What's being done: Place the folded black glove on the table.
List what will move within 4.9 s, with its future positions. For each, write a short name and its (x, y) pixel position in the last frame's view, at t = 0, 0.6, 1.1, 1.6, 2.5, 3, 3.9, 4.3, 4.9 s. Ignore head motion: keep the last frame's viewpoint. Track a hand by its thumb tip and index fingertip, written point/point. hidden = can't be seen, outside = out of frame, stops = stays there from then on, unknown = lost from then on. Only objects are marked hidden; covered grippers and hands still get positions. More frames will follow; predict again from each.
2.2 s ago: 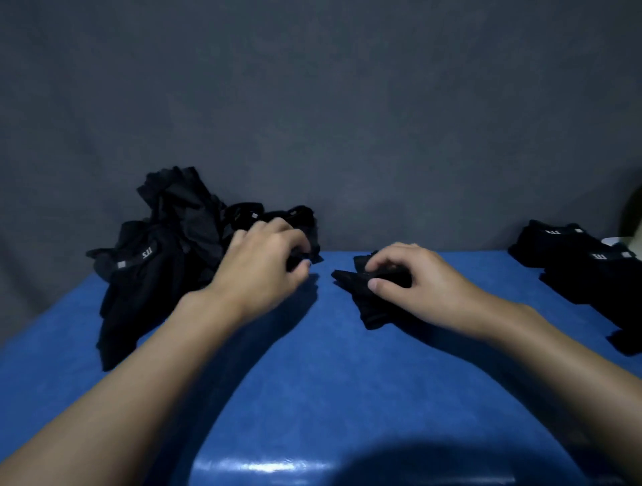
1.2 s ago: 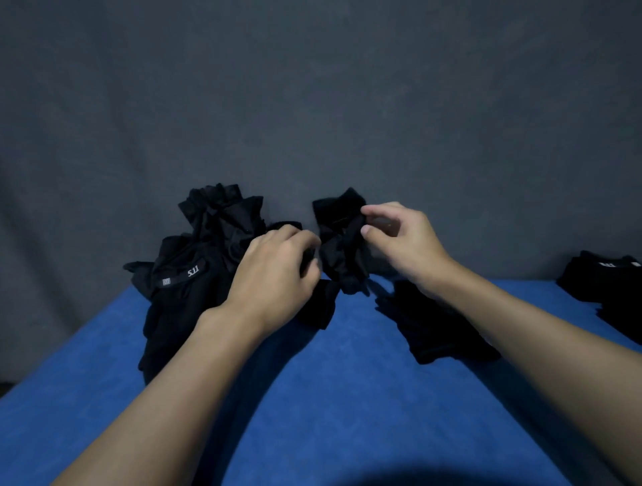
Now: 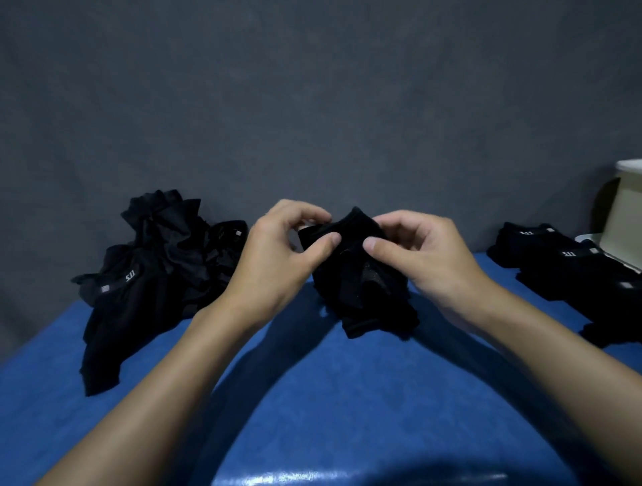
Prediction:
black fingerless glove: (353, 263) (342, 257) (367, 258) (356, 272) (342, 280) (359, 277) (375, 257) (357, 278) (375, 313)
left hand: (336, 236)/(334, 219) (343, 224)/(346, 214) (344, 238)/(347, 232) (342, 249)/(335, 221) (315, 216)/(321, 240) (341, 242)/(338, 244) (319, 238)/(322, 227) (309, 222)/(342, 242) (335, 287)/(348, 252)
right hand: (365, 243)/(361, 232) (364, 240)/(360, 219) (382, 228)/(380, 220) (373, 249)/(386, 234) (373, 264)/(393, 262) (380, 252)/(377, 248) (401, 246)/(387, 218) (364, 302)/(352, 294) (400, 306)/(395, 278)

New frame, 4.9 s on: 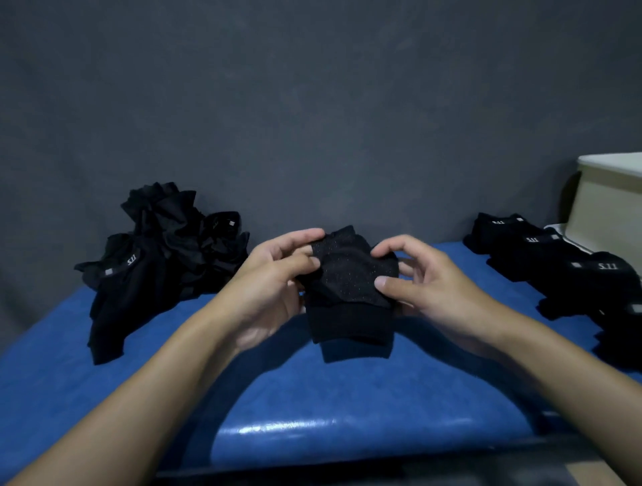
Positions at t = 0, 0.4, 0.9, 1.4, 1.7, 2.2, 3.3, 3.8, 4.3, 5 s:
black fingerless glove: (350, 286) (378, 362) (376, 364) (373, 358) (374, 380) stops
black fingerless glove: hidden (246, 276) (246, 276) (246, 276) (246, 276) (234, 273) (262, 248) (280, 248) (290, 254) (361, 294)
left hand: (317, 266)/(329, 235) (350, 334)/(347, 315) (375, 398)/(360, 316) (371, 390)/(364, 309) (328, 321)/(321, 277) (230, 276)/(240, 246) (234, 224)/(239, 228) (261, 235)/(249, 210) (265, 235)/(240, 186) (320, 281)/(336, 263)
right hand: (373, 282)/(369, 257) (388, 357)/(377, 318) (404, 397)/(382, 316) (401, 389)/(375, 312) (371, 319)/(361, 291) (239, 292)/(243, 274) (286, 217)/(284, 220) (288, 221)/(297, 212) (319, 250)/(305, 224) (382, 312)/(377, 253)

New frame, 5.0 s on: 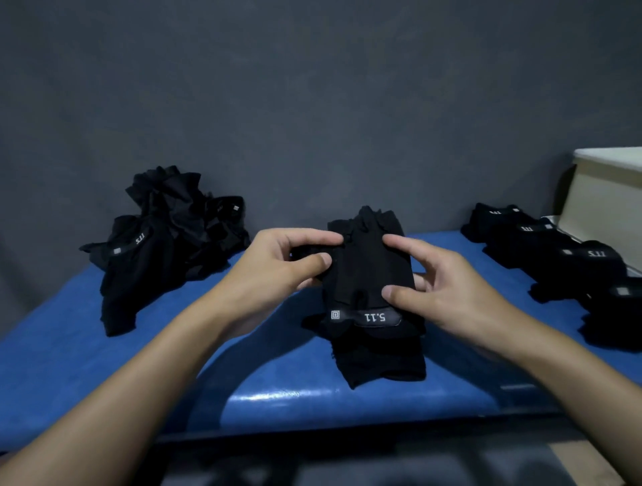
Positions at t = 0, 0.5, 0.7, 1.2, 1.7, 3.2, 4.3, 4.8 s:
black fingerless glove: (377, 356) (377, 356) (377, 356) (377, 356) (377, 356) (376, 351) (370, 319) (396, 326)
black fingerless glove: (365, 273) (375, 318) (372, 321) (375, 318) (374, 326) (375, 327) (369, 302) (396, 312)
left hand: (325, 261)/(341, 244) (340, 301)/(349, 282) (336, 307)/(348, 290) (339, 298)/(349, 287) (350, 342)/(368, 320) (363, 380)/(375, 335) (348, 309)/(338, 271) (386, 332)/(378, 290)
right hand: (384, 290)/(380, 235) (386, 325)/(384, 277) (385, 332)/(385, 290) (392, 315)/(386, 297) (397, 348)/(385, 330) (411, 346)/(402, 348) (386, 290)/(395, 298) (417, 301)/(425, 265)

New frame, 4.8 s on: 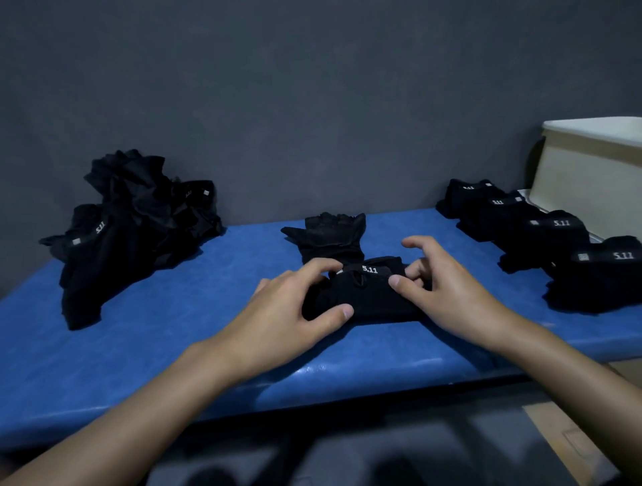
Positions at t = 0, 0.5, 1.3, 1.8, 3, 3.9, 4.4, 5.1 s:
black fingerless glove: (329, 238) (329, 238) (329, 238) (329, 238) (335, 233) (313, 241) (311, 255) (311, 255)
black fingerless glove: (367, 303) (422, 276) (413, 222) (408, 212) stops
black fingerless glove: (366, 289) (421, 265) (413, 215) (409, 205) stops
black fingerless glove: (141, 186) (141, 186) (141, 186) (141, 186) (141, 186) (141, 186) (141, 186) (157, 197)
left hand: (355, 308)/(348, 268) (424, 280)/(408, 243) (410, 223)/(392, 206) (401, 213)/(388, 189) (318, 246)/(312, 232) (306, 247)/(300, 230) (141, 198)/(137, 181) (129, 204)/(123, 188)
right hand: (388, 277)/(397, 241) (444, 296)/(433, 274) (407, 240)/(414, 221) (403, 233)/(416, 209) (345, 246)/(342, 229) (330, 245)/(326, 231) (205, 218)/(204, 216) (151, 169)/(154, 178)

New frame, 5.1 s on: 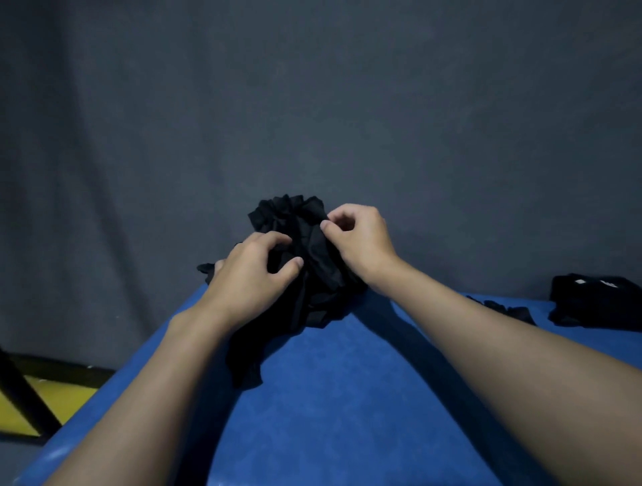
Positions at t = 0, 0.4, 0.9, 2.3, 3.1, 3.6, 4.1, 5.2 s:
black fingerless glove: (313, 246) (360, 234) (445, 304) (498, 313) (513, 318) (504, 306) (514, 310) (509, 338)
left hand: (303, 256)/(293, 236) (333, 223)/(326, 200) (436, 271)/(448, 278) (501, 346)/(503, 292) (531, 376)/(507, 271) (468, 291)/(472, 270) (493, 293)/(496, 266) (480, 315)/(479, 308)
right hand: (324, 220)/(325, 230) (385, 206)/(377, 213) (466, 283)/(461, 281) (557, 265)/(529, 274) (547, 304)/(530, 265) (541, 308)/(531, 255) (539, 321)/(536, 274) (543, 331)/(537, 319)

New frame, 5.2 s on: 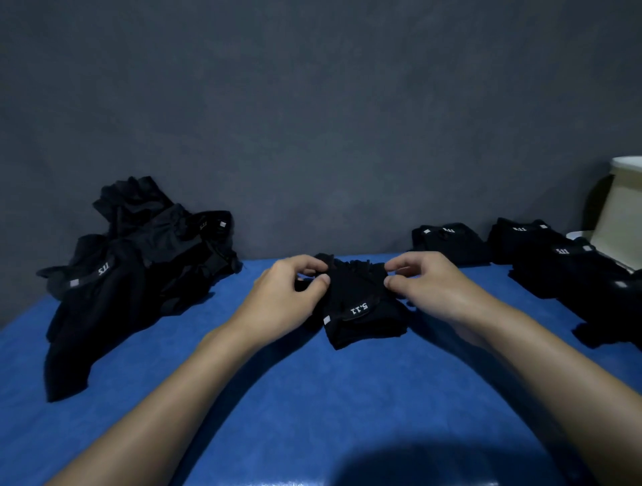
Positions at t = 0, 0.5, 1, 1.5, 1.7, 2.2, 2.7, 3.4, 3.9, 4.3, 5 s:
black fingerless glove: (371, 328) (371, 328) (371, 328) (371, 328) (371, 328) (371, 328) (371, 328) (371, 328) (371, 328) (366, 330) (378, 349)
black fingerless glove: (358, 292) (358, 285) (349, 290) (348, 287) (349, 290) (349, 292) (349, 292) (349, 292) (359, 292) (356, 294) (364, 304)
left hand: (328, 275)/(330, 269) (323, 275)/(332, 269) (307, 280)/(308, 284) (296, 274)/(300, 279) (301, 275)/(304, 279) (347, 301)/(342, 273) (351, 309)/(325, 268) (350, 314)/(340, 276) (344, 295)/(349, 280) (348, 345)/(352, 305) (355, 369)/(358, 303)
right hand: (381, 280)/(378, 270) (380, 266)/(374, 271) (375, 317)/(361, 284) (372, 309)/(363, 285) (365, 313)/(359, 290) (362, 285)/(358, 274) (363, 301)/(364, 271) (359, 303)/(356, 277) (383, 301)/(370, 288) (396, 331)/(379, 312) (401, 318)/(401, 330)

